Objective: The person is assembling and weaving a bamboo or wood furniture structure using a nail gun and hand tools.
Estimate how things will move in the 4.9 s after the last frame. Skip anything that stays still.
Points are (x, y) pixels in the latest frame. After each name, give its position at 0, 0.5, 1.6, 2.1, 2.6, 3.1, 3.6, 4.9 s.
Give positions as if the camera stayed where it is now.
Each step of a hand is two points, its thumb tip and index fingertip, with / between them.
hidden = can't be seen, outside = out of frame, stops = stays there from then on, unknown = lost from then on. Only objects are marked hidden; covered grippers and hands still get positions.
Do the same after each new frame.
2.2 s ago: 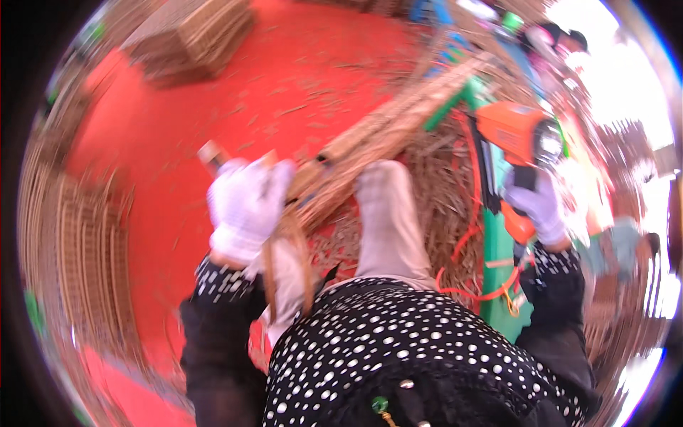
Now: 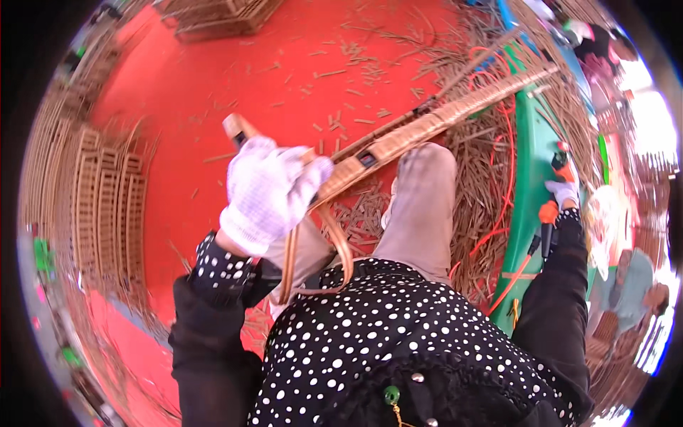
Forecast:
woven wicker frame panel: (406, 139) (375, 146) (345, 165) (330, 160) (402, 134) (442, 133) (452, 124) (399, 147)
orange pneumatic nail gun: (559, 184) (526, 175) (434, 190) (425, 180) (564, 194) stops
red-handled snips: hidden hidden hidden hidden hidden (534, 282) (542, 276) (455, 132)
long tan wicker strip: (341, 248) (337, 247) (340, 246) (333, 249) (336, 245) (320, 253) (316, 247) (331, 232)
left hand: (315, 167)/(308, 170) (328, 156)/(306, 172) (330, 162)/(316, 165) (324, 161)/(307, 168) (315, 174)/(305, 162) (304, 203)/(303, 151) (295, 200)/(293, 138) (303, 152)/(297, 149)
right hand: (544, 180)/(553, 183) (530, 220)/(528, 205) (451, 272)/(450, 233) (444, 259)/(440, 212) (559, 200)/(559, 195) (589, 207)/(580, 203) (530, 284)/(549, 282) (445, 155)/(437, 102)

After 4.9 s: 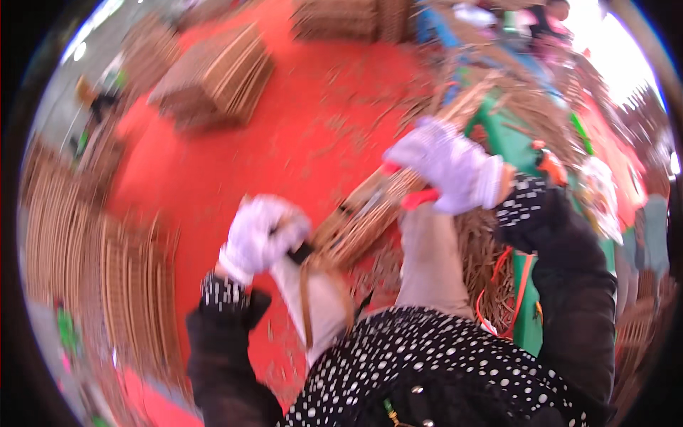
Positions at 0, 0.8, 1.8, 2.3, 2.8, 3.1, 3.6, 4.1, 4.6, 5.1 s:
woven wicker frame panel: (374, 208) (342, 224) (453, 180) (453, 180) (453, 180) (453, 180) (453, 180) (408, 175) (399, 180) (387, 188)
red-handled snips: (397, 187) (347, 206) (570, 261) (574, 270) stops
long tan wicker strip: (339, 288) (342, 282) hidden hidden hidden hidden hidden (335, 319) hidden hidden
left hand: (304, 230)/(299, 229) (301, 228)/(302, 218) (411, 239)/(438, 192) unknown
right hand: (415, 202)/(394, 162) (376, 208)/(345, 183) (549, 262)/(571, 263) (539, 250)/(557, 238) (521, 258)/(535, 243) (509, 250)/(522, 235) (484, 251)/(496, 231) (453, 252)/(462, 229) (442, 262)/(450, 239) (428, 262)/(434, 244)

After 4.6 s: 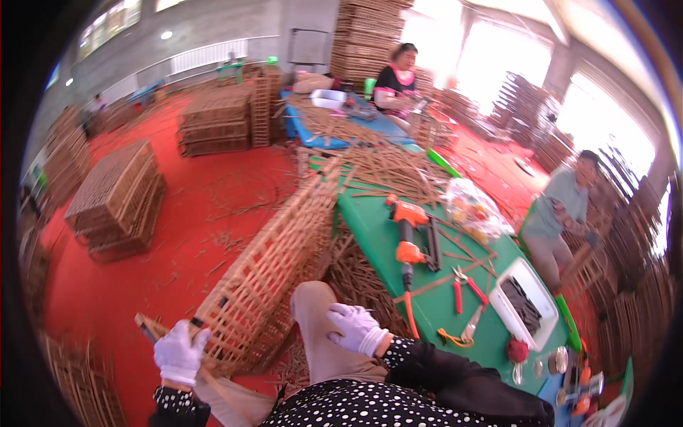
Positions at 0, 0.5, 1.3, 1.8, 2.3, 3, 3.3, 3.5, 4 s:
woven wicker frame panel: (267, 278) (261, 286) (227, 308) (226, 330) (206, 314) (189, 294) (183, 286) (180, 270) (215, 325)
long tan wicker strip: hidden hidden (216, 384) (126, 286) hidden hidden hidden (137, 251) (124, 252)
left hand: (205, 332)/(185, 328) (175, 340)/(163, 328) (171, 387)/(171, 380) (191, 344)/(165, 329) (159, 291)/(146, 300) unknown
right hand: (331, 334)/(330, 313) (318, 338)/(318, 321) (191, 362)/(177, 364) (152, 285)/(168, 304) (129, 231)/(129, 238) (270, 368)/(271, 375) (265, 375)/(264, 378) (227, 371)/(230, 378) (145, 303)/(149, 314)

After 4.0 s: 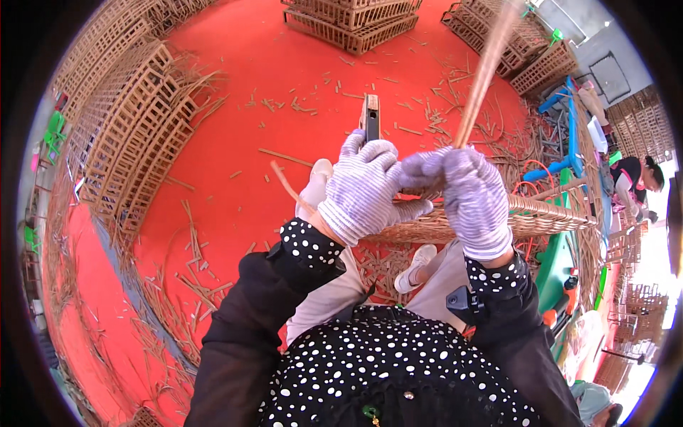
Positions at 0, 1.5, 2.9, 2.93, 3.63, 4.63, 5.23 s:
woven wicker frame panel: (438, 219) (435, 241) (431, 249) (431, 248) (447, 253) (435, 262) (418, 257)
long tan wicker strip: (482, 80) (358, 106) (402, 232) (403, 231) (408, 258) (391, 154) (240, 239)
left hand: (416, 207)/(401, 173) (408, 243)/(407, 209) (403, 268)/(387, 228) (404, 267)/(387, 226) (443, 272)/(437, 287) (392, 182)/(357, 175) (336, 237)/(338, 226)
right hand: (453, 154)/(432, 160) (381, 125)/(382, 139) (411, 234)/(390, 210) (410, 233)/(389, 207) (402, 221)/(383, 191) (406, 233)/(404, 212) (411, 246)/(398, 212)

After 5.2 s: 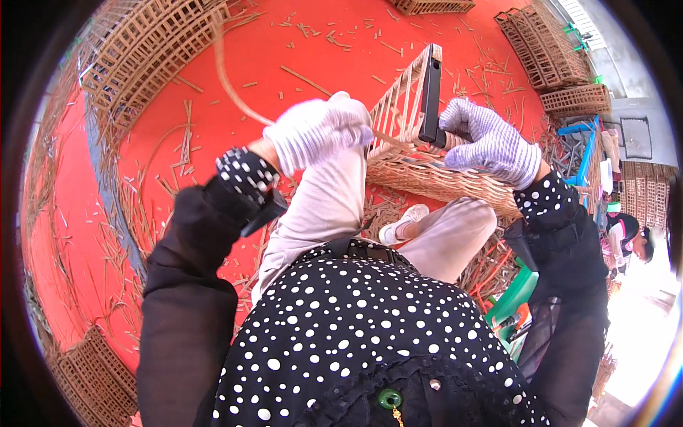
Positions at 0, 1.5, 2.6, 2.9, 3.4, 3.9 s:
woven wicker frame panel: (448, 179) (483, 198) (462, 192) (468, 203) (468, 210) (446, 193)
long tan wicker strip: (256, 115) (439, 104) (426, 172) (440, 181) (500, 159) (482, 128)
left hand: (364, 139)/(366, 131) (463, 23)/(474, 52) (435, 185)/(418, 171) (453, 197)/(441, 218) (435, 164)/(448, 125) (430, 174)/(433, 152)
right hand: (445, 164)/(439, 129) (426, 160)/(429, 133) (416, 144)/(413, 151) (436, 120)/(429, 119) (467, 165)/(457, 159) (497, 135)/(491, 180)

